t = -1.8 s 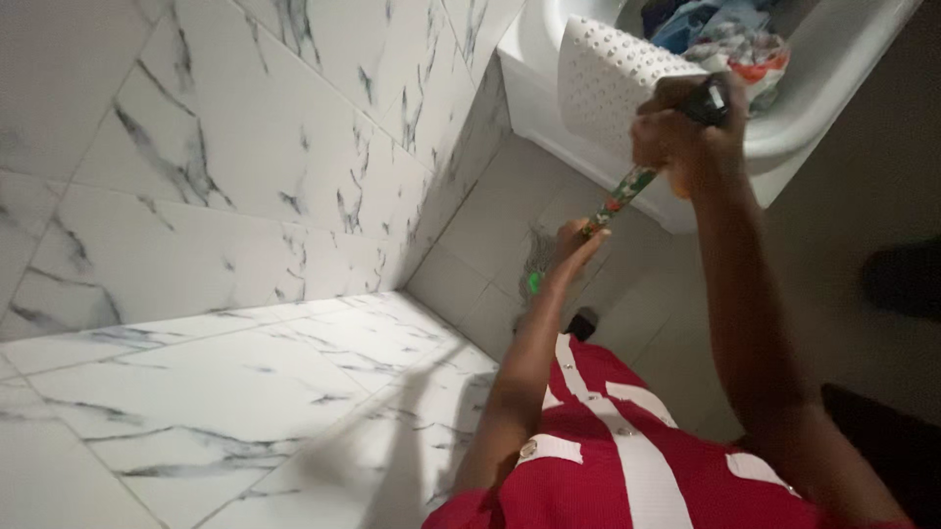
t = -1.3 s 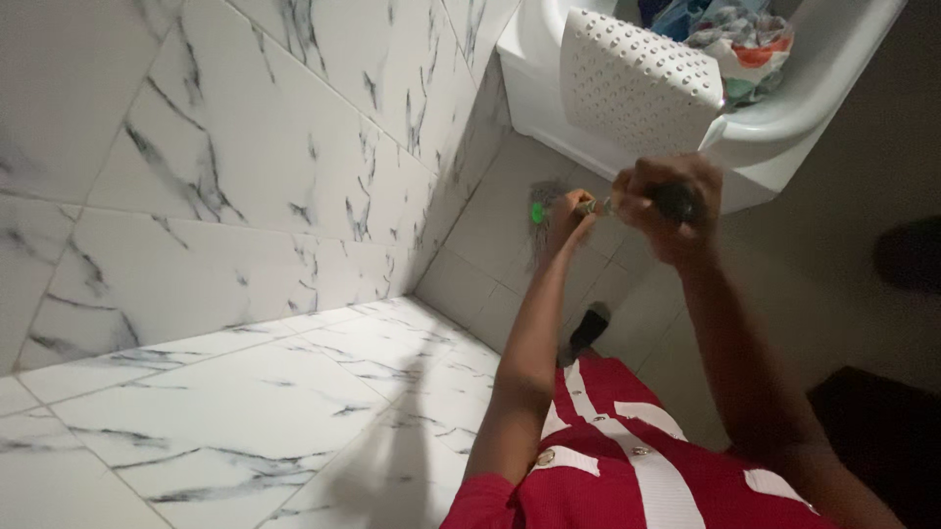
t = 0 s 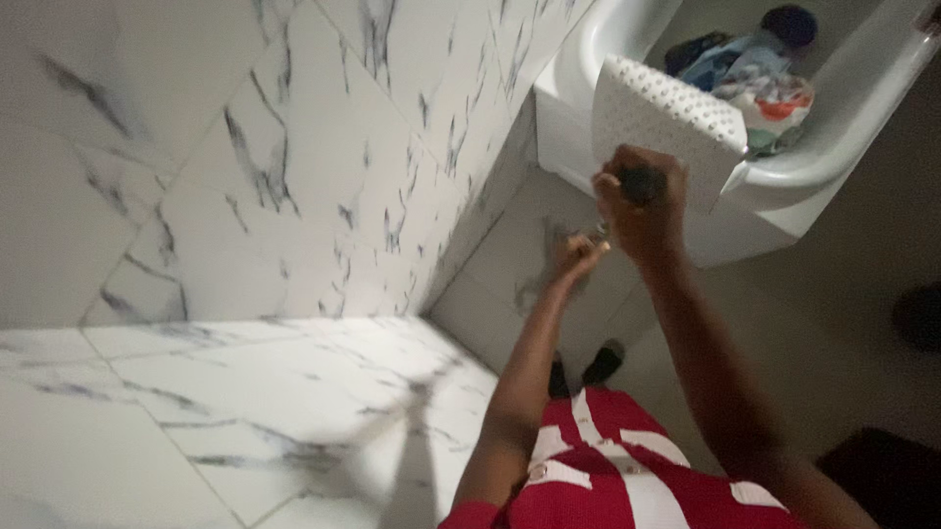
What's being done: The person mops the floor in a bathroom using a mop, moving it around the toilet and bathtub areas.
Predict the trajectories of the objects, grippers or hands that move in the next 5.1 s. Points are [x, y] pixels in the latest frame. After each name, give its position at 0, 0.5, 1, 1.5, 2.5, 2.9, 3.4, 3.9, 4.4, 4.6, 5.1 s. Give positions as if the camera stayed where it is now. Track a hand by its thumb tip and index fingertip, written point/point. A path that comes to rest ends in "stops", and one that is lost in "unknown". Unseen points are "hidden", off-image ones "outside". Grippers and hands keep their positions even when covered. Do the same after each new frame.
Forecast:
string mop with green patterned handle: [594, 242] [652, 264] [705, 268] [742, 309] [865, 337] outside outside outside outside outside outside
left hand: [610, 244]/[597, 251] [668, 282]/[646, 286] [706, 275]/[686, 270] [745, 306]/[718, 311] [833, 348]/[821, 339] [898, 333]/[896, 321] [902, 326]/[892, 315] [910, 281]/[915, 281] [929, 230]/[929, 227] [921, 243]/[924, 240] outside
right hand: [601, 168]/[614, 189] [713, 227]/[714, 256] [751, 242]/[763, 266] [788, 261]/[791, 274] outside outside outside outside outside outside outside

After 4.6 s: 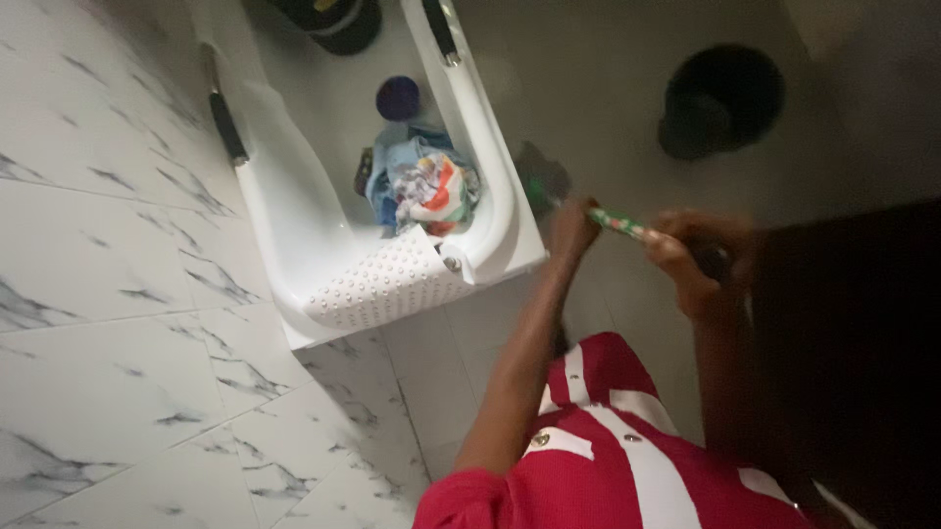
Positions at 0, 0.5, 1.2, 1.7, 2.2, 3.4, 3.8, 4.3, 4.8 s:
string mop with green patterned handle: [593, 215] [585, 155] [608, 96] [585, 75] [557, 35] [552, 9] outside outside [544, 98]
left hand: [594, 217]/[594, 212] [591, 161]/[582, 161] [605, 114]/[597, 117] [585, 91]/[577, 105] [564, 57]/[554, 61] [548, 55]/[552, 54] [547, 21]/[536, 37] [515, 25]/[517, 38] [531, 119]/[534, 128]
right hand: [661, 237]/[665, 257] [637, 140]/[658, 163] [683, 36]/[710, 56] [641, 50]/[673, 56] [597, 3]/[624, 11] outside outside outside outside

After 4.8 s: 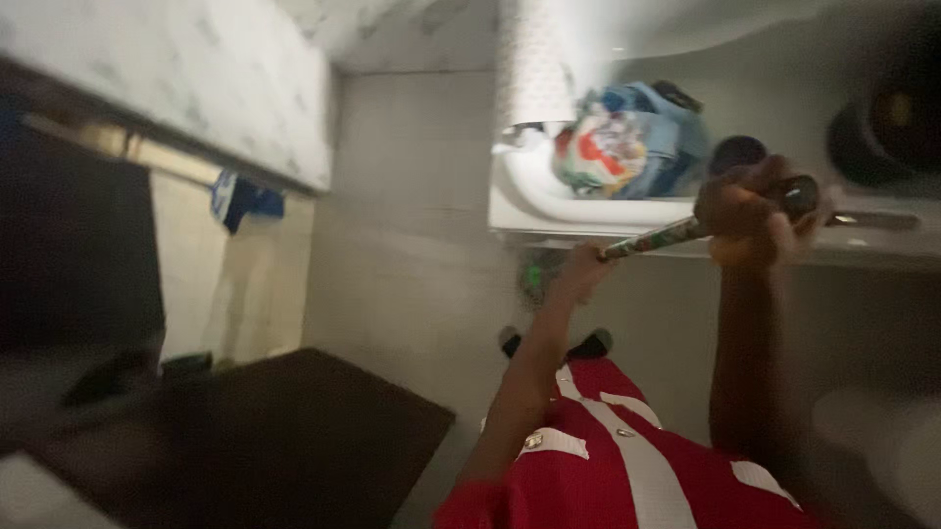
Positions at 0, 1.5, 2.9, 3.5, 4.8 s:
string mop with green patterned handle: [603, 254] [399, 338] [355, 358] [359, 349] [303, 390]
left hand: [614, 259]/[605, 260] [426, 297]/[430, 318] [385, 318]/[394, 339] [403, 307]/[409, 318] [364, 337]/[371, 343]
right hand: [799, 200]/[761, 209] [335, 382]/[358, 371] [283, 375]/[303, 378] [333, 469]/[333, 459] [229, 523]/[236, 506]

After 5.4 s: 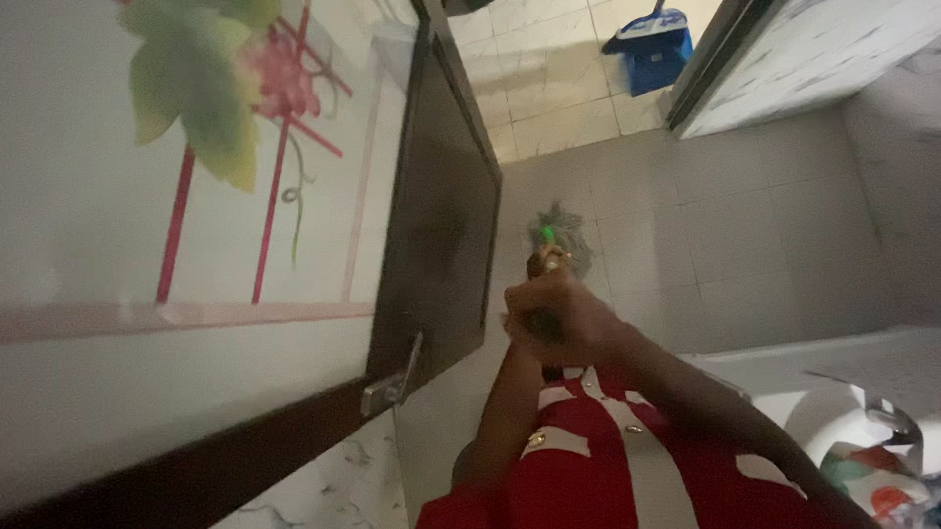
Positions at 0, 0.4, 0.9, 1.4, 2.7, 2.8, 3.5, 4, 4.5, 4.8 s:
string mop with green patterned handle: [550, 264] [578, 240] [573, 228] [637, 200] [656, 133] [670, 128] [737, 160] [783, 167] [803, 227] [840, 246]
left hand: [577, 264]/[569, 270] [601, 250]/[592, 257] [578, 231]/[570, 238] [643, 222]/[632, 229] [686, 173]/[681, 165] [694, 177]/[691, 168] [720, 201]/[710, 196] [759, 214]/[750, 207] [753, 277]/[767, 261] [795, 288]/[793, 277]
right hand: [506, 325]/[532, 327] [524, 290]/[546, 293] [587, 301]/[596, 292] [628, 236]/[636, 237] [636, 91]/[651, 100] [670, 74]/[677, 74] [855, 71]/[834, 87] [893, 114]/[869, 138] outside [868, 213]/[870, 223]

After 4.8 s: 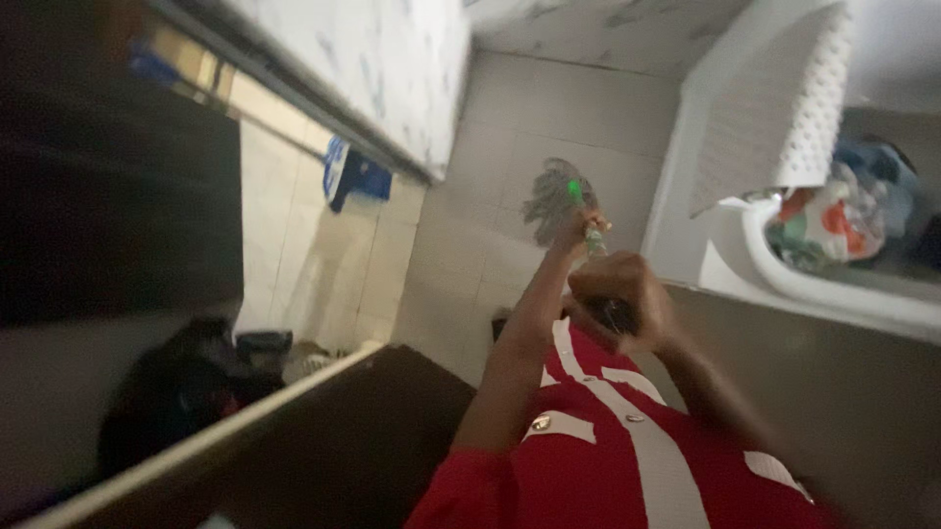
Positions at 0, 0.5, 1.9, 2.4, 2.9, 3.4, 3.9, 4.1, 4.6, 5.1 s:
string mop with green patterned handle: [593, 232] [593, 250] [564, 304] [661, 380] [724, 416] [687, 394] [754, 430] [774, 446] outside outside
left hand: [613, 225]/[603, 221] [618, 264]/[612, 255] [584, 305]/[572, 300] [649, 367]/[647, 360] [694, 389]/[691, 386] [669, 379]/[657, 368] [710, 418]/[710, 407] [718, 431]/[725, 422] [793, 499]/[781, 481] [773, 499]/[770, 486]
right hand: [576, 320]/[585, 313] [603, 267]/[613, 275] [665, 432]/[634, 392] outside/[768, 515] outside outside/[836, 511] [726, 483]/[726, 489] [787, 520]/[787, 517] outside outside

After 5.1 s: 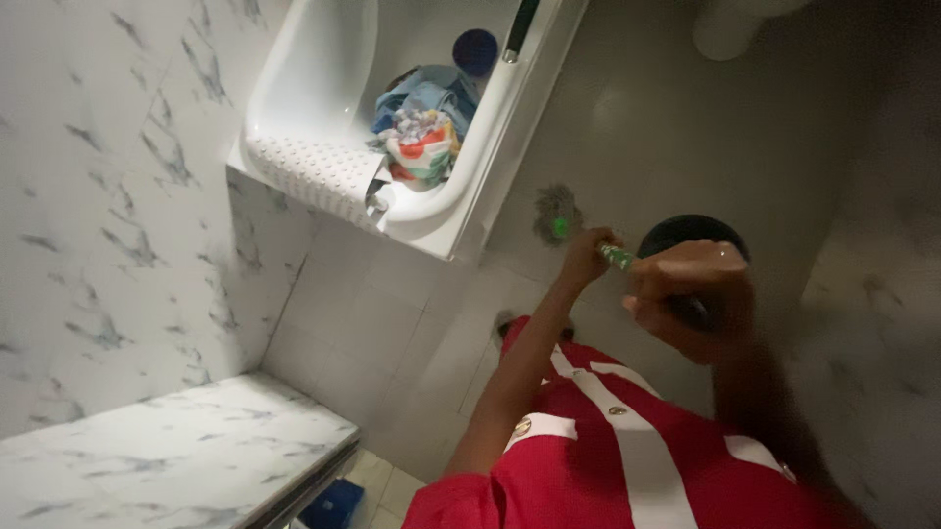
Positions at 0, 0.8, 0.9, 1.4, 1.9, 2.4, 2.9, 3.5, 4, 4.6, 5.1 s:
string mop with green patterned handle: [606, 251] [582, 195] [581, 177] [602, 147] [606, 166] [594, 140] [595, 128] [585, 102] [625, 66] [635, 101] [636, 64]
left hand: [620, 245]/[608, 246] [596, 201]/[593, 194] [596, 190]/[592, 182] [615, 170]/[612, 163] [608, 198]/[602, 194] [596, 166]/[601, 160] [602, 170]/[599, 163] [591, 141]/[592, 135] [632, 106]/[633, 94] [624, 161]/[626, 153] [638, 104]/[631, 99]
right hand: [640, 304]/[661, 264] [574, 215]/[604, 223] [564, 204]/[592, 210] [603, 150]/[627, 157] [635, 143]/[650, 163] [573, 153]/[605, 158] [619, 85]/[625, 117] [563, 80]/[586, 93] [621, 34]/[626, 65] outside/[713, 9] [662, 13]/[677, 31]

